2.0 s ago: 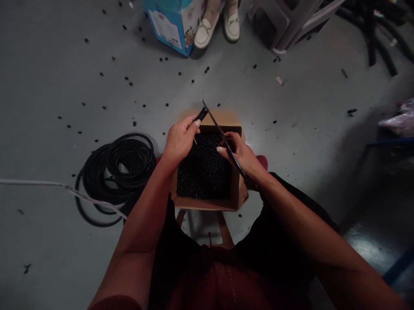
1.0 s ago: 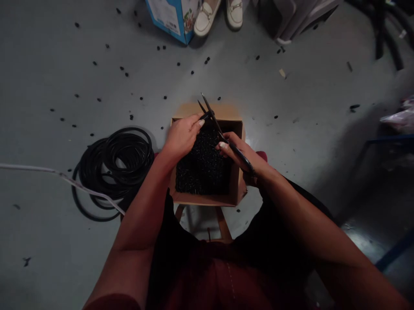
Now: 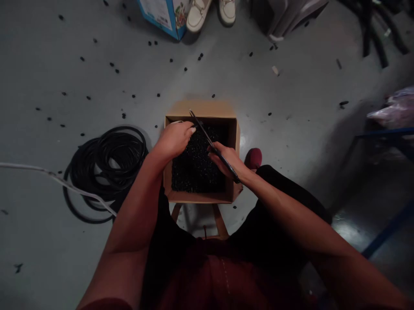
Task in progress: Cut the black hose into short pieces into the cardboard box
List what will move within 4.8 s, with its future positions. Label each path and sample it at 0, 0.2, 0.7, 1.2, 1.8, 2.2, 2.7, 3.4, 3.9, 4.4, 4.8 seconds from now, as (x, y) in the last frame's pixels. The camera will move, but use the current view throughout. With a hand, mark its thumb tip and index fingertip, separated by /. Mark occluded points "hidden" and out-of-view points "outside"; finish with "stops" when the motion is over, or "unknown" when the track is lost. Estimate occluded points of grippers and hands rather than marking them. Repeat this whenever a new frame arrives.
large black-handled scissors: (213, 147) (211, 155) (214, 158) (220, 144) (219, 143) (217, 143) (216, 143) (217, 143) (217, 145) (213, 156) (213, 157)
long black hose: (194, 132) (193, 136) (198, 132) (195, 111) (199, 118) (197, 121) (198, 122) (199, 122) (199, 127) (193, 137) (194, 136)
right hand: (211, 155)/(208, 154) (210, 163)/(207, 163) (209, 166)/(208, 165) (213, 151)/(210, 147) (213, 152)/(210, 147) (212, 153)/(209, 148) (212, 154)/(209, 148) (212, 153)/(211, 148) (213, 155)/(212, 152) (210, 164)/(210, 165) (211, 164)/(211, 166)

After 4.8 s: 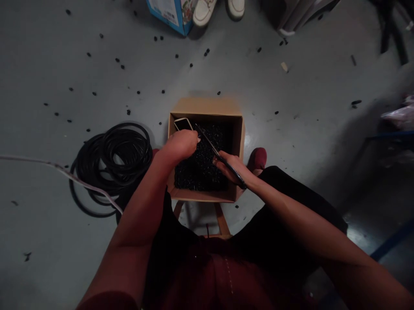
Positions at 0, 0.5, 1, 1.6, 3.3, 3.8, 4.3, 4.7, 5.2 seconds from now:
large black-handled scissors: (218, 155) (220, 157) (226, 146) (227, 144) (221, 147) stops
long black hose: (199, 133) (197, 138) (207, 123) (207, 117) (198, 133) (198, 133) (201, 129) stops
left hand: (198, 140)/(195, 145) (195, 147)/(194, 151) (204, 129)/(211, 128) (206, 123)/(209, 132) unknown
right hand: (215, 162)/(216, 164) (217, 166)/(220, 169) (221, 155)/(221, 154) (221, 155)/(218, 148) (218, 154)/(218, 154) (217, 154)/(218, 153) (218, 154)/(218, 153) (219, 153)/(218, 150) (218, 156)/(216, 151)

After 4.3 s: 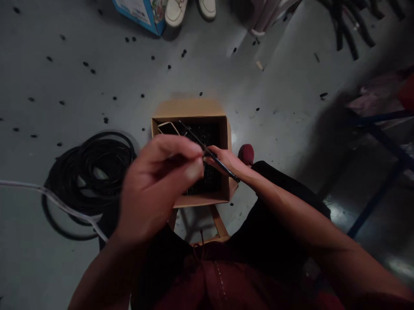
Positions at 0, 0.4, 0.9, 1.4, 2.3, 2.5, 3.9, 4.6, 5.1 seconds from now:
large black-handled scissors: (207, 150) (210, 149) (208, 150) (209, 151) (206, 163) (206, 163) (209, 156) stops
long black hose: (185, 133) (183, 134) (183, 135) (188, 138) (185, 148) (185, 149) (186, 129) (190, 137) (191, 137)
right hand: (205, 158)/(206, 157) (206, 157)/(205, 153) (206, 160)/(203, 155) (204, 162)/(201, 154) (204, 172)/(205, 172) (204, 173)/(205, 174) (204, 167)/(200, 164) (206, 166)/(202, 161) (209, 166)/(206, 163)

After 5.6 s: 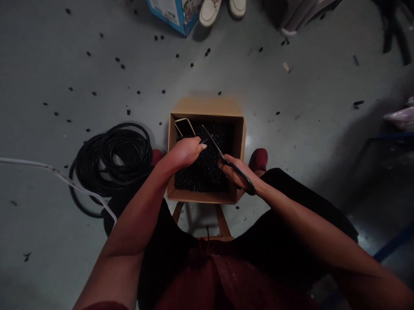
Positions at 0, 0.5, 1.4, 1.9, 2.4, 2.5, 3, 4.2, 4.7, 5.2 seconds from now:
large black-handled scissors: (223, 158) (220, 166) (225, 151) (223, 154) (224, 155) (224, 155) (224, 154) hidden (222, 165) (227, 158)
long black hose: (204, 141) (199, 147) (202, 126) (201, 129) (204, 135) (204, 135) (207, 137) (205, 150) stops
left hand: (204, 146)/(200, 151) (198, 150)/(194, 152) (199, 134)/(203, 137) (198, 134)/(202, 136) (203, 138)/(206, 142) (203, 139)/(206, 144) (206, 141)/(207, 148) (202, 154)/(200, 156) stops
right hand: (221, 167)/(221, 168) (218, 173)/(218, 175) (218, 160)/(220, 156) stops

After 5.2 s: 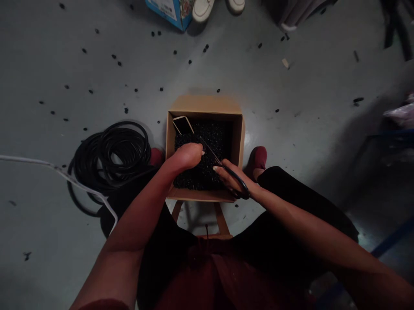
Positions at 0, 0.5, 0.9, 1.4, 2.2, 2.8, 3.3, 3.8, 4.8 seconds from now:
large black-handled scissors: (225, 156) (231, 147) (226, 149) (227, 149) (228, 149) (225, 151) (229, 151) (219, 162) (223, 152)
long black hose: (204, 149) (205, 126) (201, 118) (203, 118) (207, 124) (206, 131) (209, 134) (202, 148) (203, 127)
left hand: (202, 152)/(199, 155) (203, 133)/(209, 134) (200, 126)/(204, 120) (202, 125)/(207, 120) (205, 130)/(210, 131) (205, 136)/(208, 141) (207, 139)/(206, 147) (200, 152)/(197, 157) (202, 133)/(205, 132)

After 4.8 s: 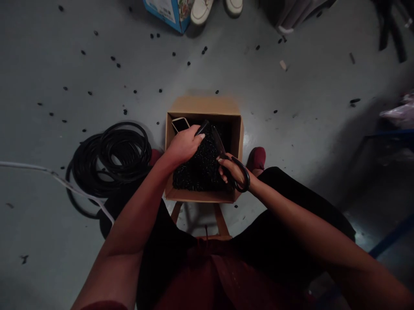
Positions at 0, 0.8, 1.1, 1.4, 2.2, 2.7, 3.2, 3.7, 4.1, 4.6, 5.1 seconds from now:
large black-handled scissors: (222, 153) (225, 145) (215, 136) (213, 136) (211, 133) (213, 134) (221, 143) (224, 144) (228, 143) (225, 146) (223, 148)
long black hose: (202, 128) (204, 129) (208, 133) (207, 132) (199, 121) (197, 121) (210, 131) (206, 124) (207, 122) (207, 124) (207, 134)
left hand: (201, 135)/(204, 134) (209, 138)/(208, 138) (216, 140)/(215, 140) (214, 138)/(212, 141) (209, 131)/(207, 132) (212, 134)/(208, 135) (220, 141)/(217, 145) (211, 135)/(216, 138) (208, 130)/(211, 137) (205, 130)/(211, 130) (206, 137)/(211, 137)
right hand: (217, 160)/(219, 160) (222, 155)/(223, 142) (219, 155)/(222, 132) (217, 159)/(218, 134) (249, 122)/(249, 135) (226, 149)/(220, 149) (216, 163)/(212, 150) (220, 155)/(217, 152) (225, 145)/(219, 151) (218, 152)/(216, 150) (215, 156)/(216, 152)

